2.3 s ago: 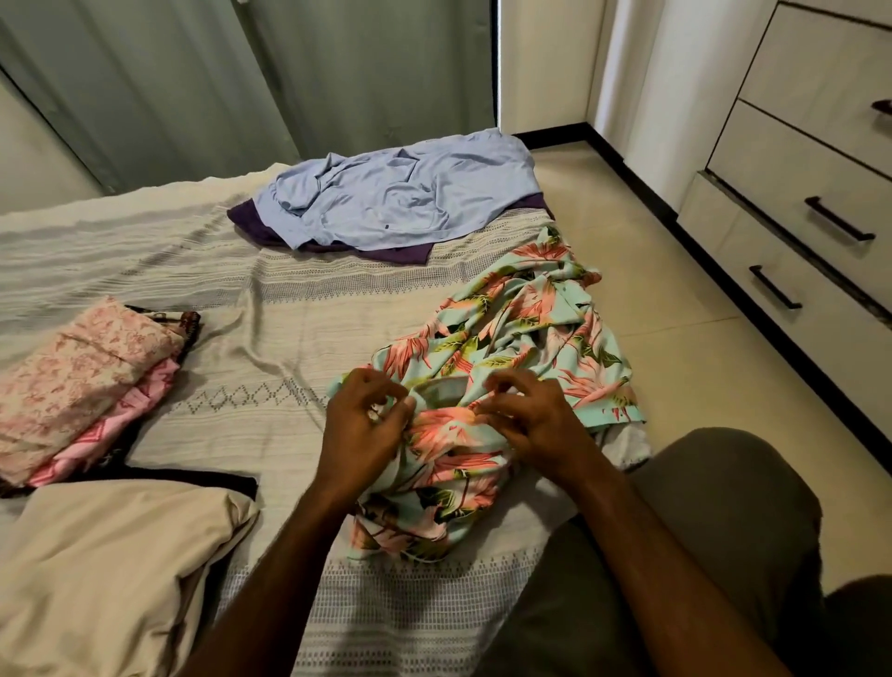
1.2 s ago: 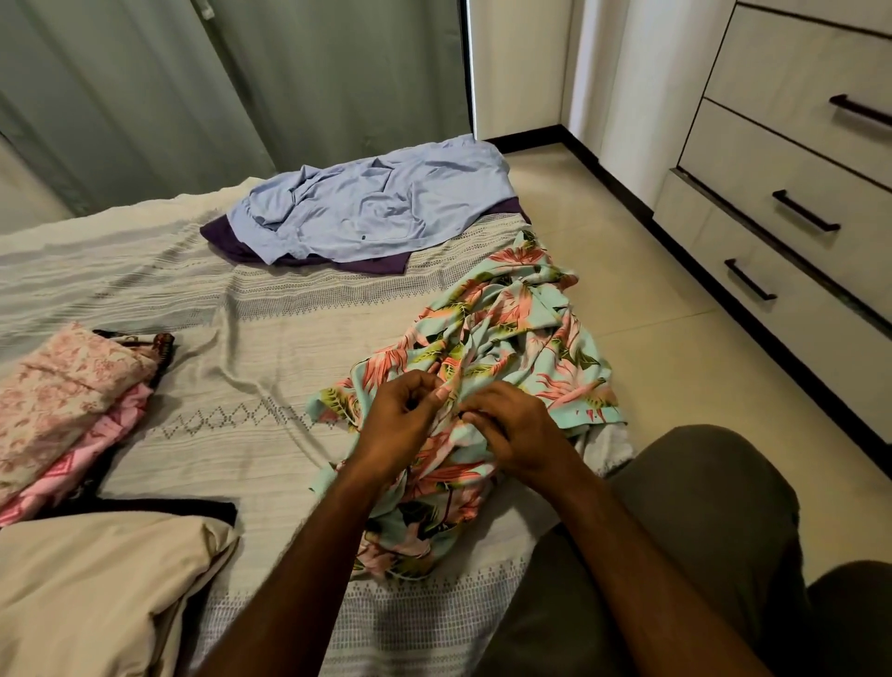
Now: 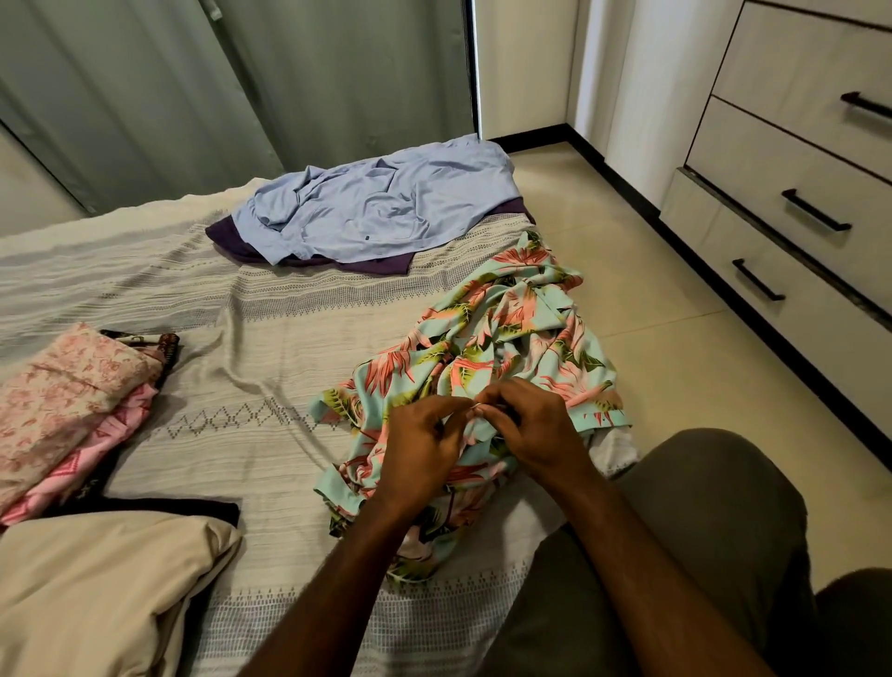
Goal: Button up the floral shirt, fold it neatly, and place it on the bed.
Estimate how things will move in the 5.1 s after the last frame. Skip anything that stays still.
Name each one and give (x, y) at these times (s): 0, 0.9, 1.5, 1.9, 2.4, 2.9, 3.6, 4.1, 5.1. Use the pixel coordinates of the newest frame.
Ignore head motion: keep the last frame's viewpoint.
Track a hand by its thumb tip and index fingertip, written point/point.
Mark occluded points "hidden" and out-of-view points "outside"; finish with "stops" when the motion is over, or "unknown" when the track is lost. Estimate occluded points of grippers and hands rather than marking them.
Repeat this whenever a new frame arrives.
left hand: (466, 408)/(474, 396) (418, 429)/(424, 442) (489, 391)/(462, 385) (470, 387)/(467, 391) (492, 386)/(495, 387) (498, 394)/(503, 397) (500, 402)/(510, 396) (501, 400)/(506, 397) (461, 397)/(446, 407)
right hand: (480, 404)/(480, 398) (494, 411)/(490, 404) (490, 407)/(505, 399) (516, 432)/(501, 419) (517, 404)/(502, 383) (522, 405)/(511, 397) (519, 408)/(514, 399) (513, 409)/(509, 405) (496, 415)/(490, 411)

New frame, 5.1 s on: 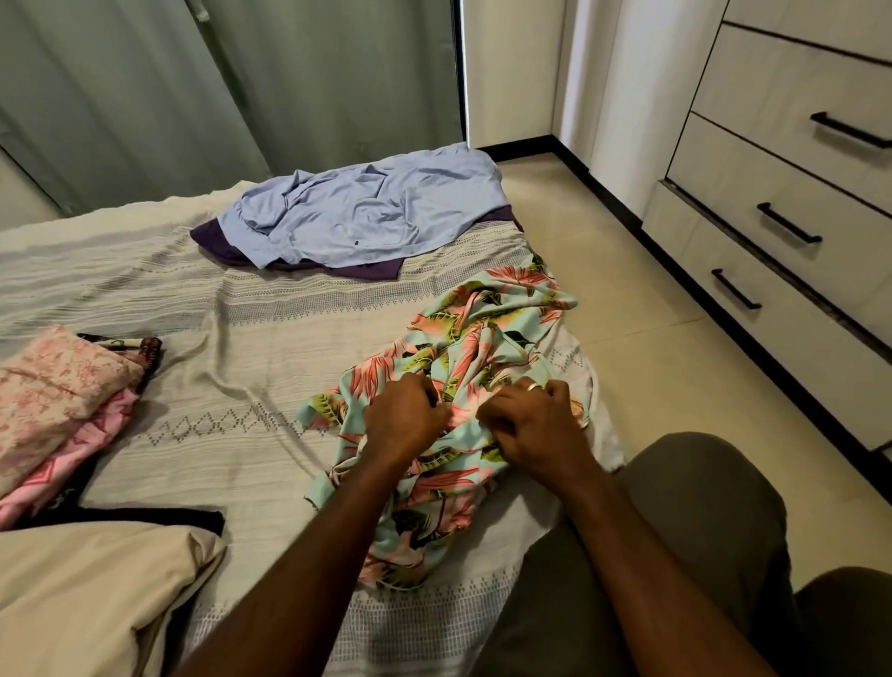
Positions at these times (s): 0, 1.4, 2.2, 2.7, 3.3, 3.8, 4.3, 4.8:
floral shirt: (457, 405) (455, 397) (443, 399) (425, 412) (372, 416) (301, 258) (423, 287) (416, 228)
left hand: (451, 402)/(437, 413) (489, 396)/(496, 386) (480, 373)/(481, 393) (368, 395)/(366, 397) (284, 369)/(302, 369) (221, 17)/outside (361, 236)/(330, 77) outside
right hand: (487, 421)/(481, 416) (499, 400)/(494, 373) (494, 409)/(486, 387) (485, 422)/(475, 394) (349, 346)/(326, 351) (316, 35)/(285, 34) outside outside

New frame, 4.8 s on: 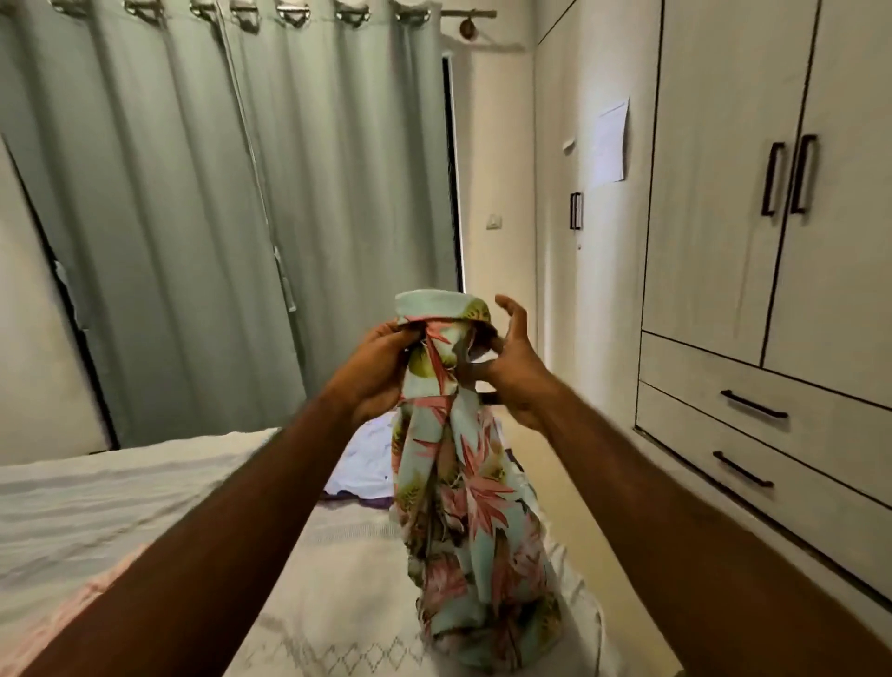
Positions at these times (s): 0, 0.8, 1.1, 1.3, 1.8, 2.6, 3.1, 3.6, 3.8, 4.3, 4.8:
floral shirt: (467, 482) (453, 382) (464, 398) (451, 361) (417, 313) (427, 554) (420, 559) (431, 582) (431, 587) (426, 597) (433, 617)
left hand: (427, 337)/(445, 333) (345, 269)/(327, 287) (318, 239)/(312, 256) (312, 209)/(323, 194) (259, 158)/(201, 43) (305, 451)/(305, 411) (357, 462)/(335, 439) (356, 533)/(347, 517) (323, 535)/(308, 512) (324, 628)/(295, 631) outside
right hand: (454, 373)/(487, 307) (532, 217)/(539, 227) (535, 216)/(535, 222) (552, 154)/(541, 149) (541, 145)/(573, 40) (485, 425)/(501, 374) (462, 457)/(473, 419) (517, 501)/(535, 502) (527, 493)/(532, 478) (527, 584)/(563, 567) (555, 631)/(561, 636)

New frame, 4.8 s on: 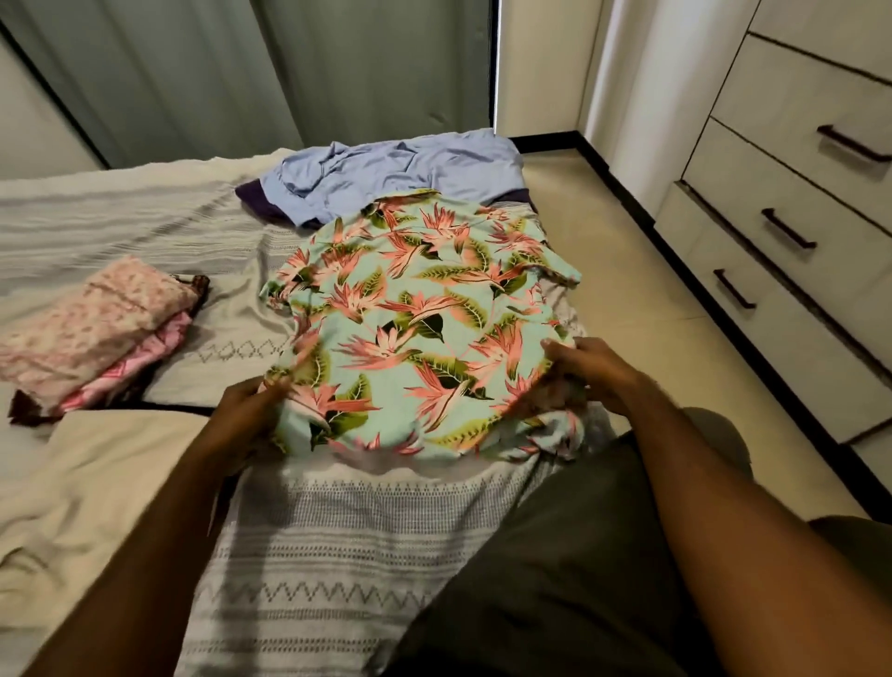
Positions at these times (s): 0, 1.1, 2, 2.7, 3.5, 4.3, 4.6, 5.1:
floral shirt: (418, 332) (419, 402) (410, 310) (414, 307) (436, 310) (450, 370) (456, 360) (459, 332)
left hand: (291, 381)/(293, 399) (267, 487)/(251, 481) (296, 382)/(278, 383) (296, 388)/(276, 383) (402, 347)/(388, 336) (389, 514)/(391, 507) (481, 383)/(464, 407) (580, 354)/(535, 341)
right hand: (537, 352)/(542, 356) (600, 433)/(597, 380) (275, 298)/(259, 284) (261, 304)/(269, 264) (414, 267)/(430, 250) (432, 358)/(418, 356) (541, 320)/(529, 317) (553, 267)/(568, 296)

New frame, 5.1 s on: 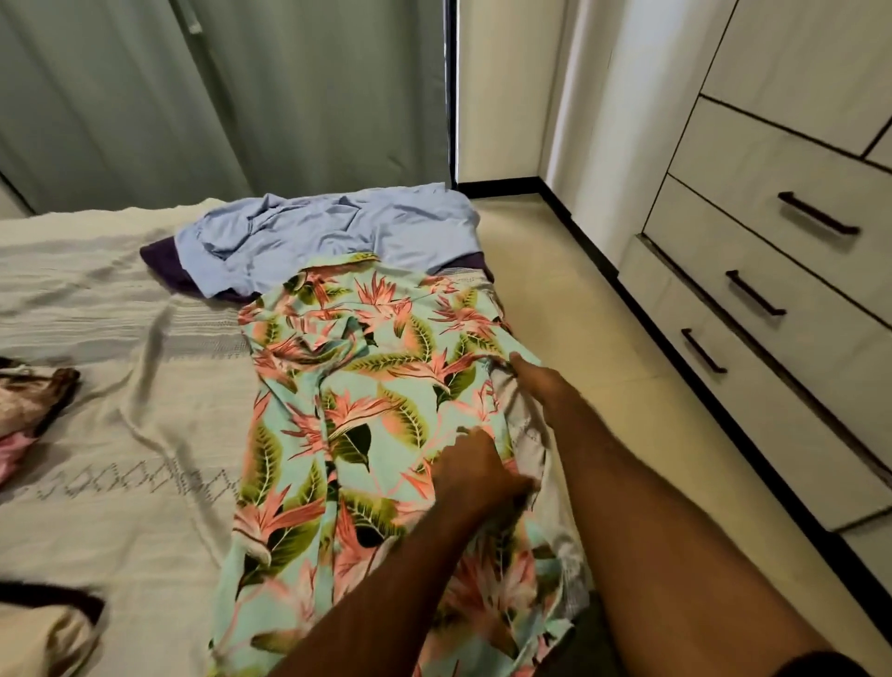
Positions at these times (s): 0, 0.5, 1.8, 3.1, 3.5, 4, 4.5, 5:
floral shirt: (390, 447) (372, 442) (293, 600) (314, 449) (315, 457) (306, 466) (259, 586) (303, 467)
left hand: (540, 478)/(485, 455) (437, 453)/(442, 448) (342, 672)/(369, 661) (227, 536)/(234, 563) (225, 571)/(213, 591) (232, 649)/(255, 578) outside (209, 402)/(216, 419)
right hand: (508, 353)/(527, 381) (495, 296)/(493, 295) (265, 643)/(274, 631) (403, 520)/(417, 523) (420, 528)/(435, 503) (415, 586)/(394, 531) (435, 644)/outside (389, 376)/(387, 379)

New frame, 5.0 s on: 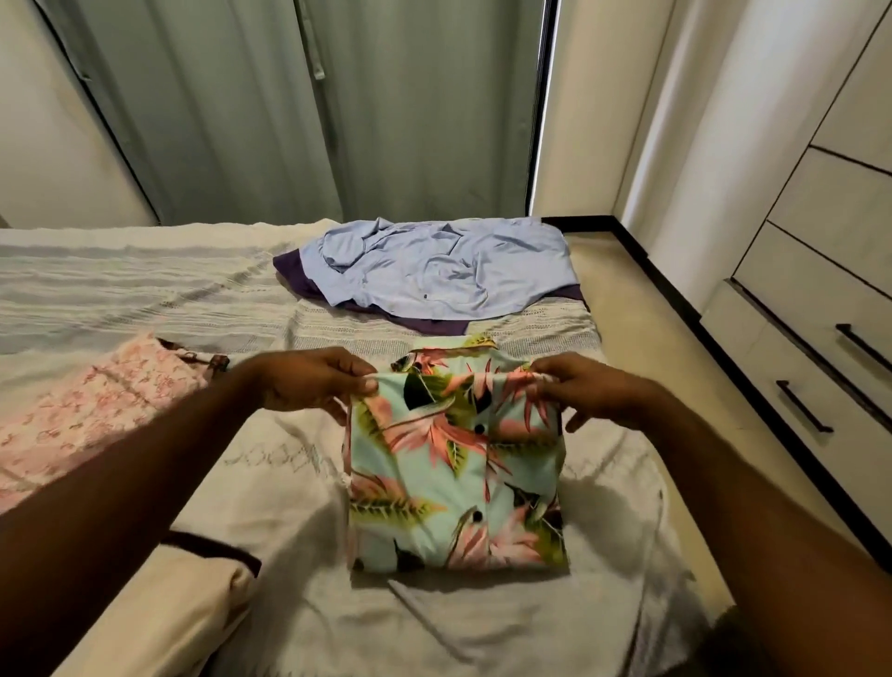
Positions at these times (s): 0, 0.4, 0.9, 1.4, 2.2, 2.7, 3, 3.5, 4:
floral shirt: (457, 461) (455, 430) (464, 355) (426, 454) (411, 505) (427, 511) (380, 515) outside outside
left hand: (377, 393)/(375, 409) (404, 365)/(382, 360) (404, 309)/(399, 305) (316, 472)/(324, 461) (350, 521)/(323, 557) (330, 515)/(305, 501) (293, 517)/(305, 504) outside outside
right hand: (529, 388)/(524, 392) (492, 361)/(520, 359) (518, 307)/(510, 296) (442, 562)/(431, 553) (458, 431)/(477, 432) (459, 451)/(466, 454) (405, 438)/(408, 423) (123, 512)/(114, 509) (175, 557)/(171, 535)

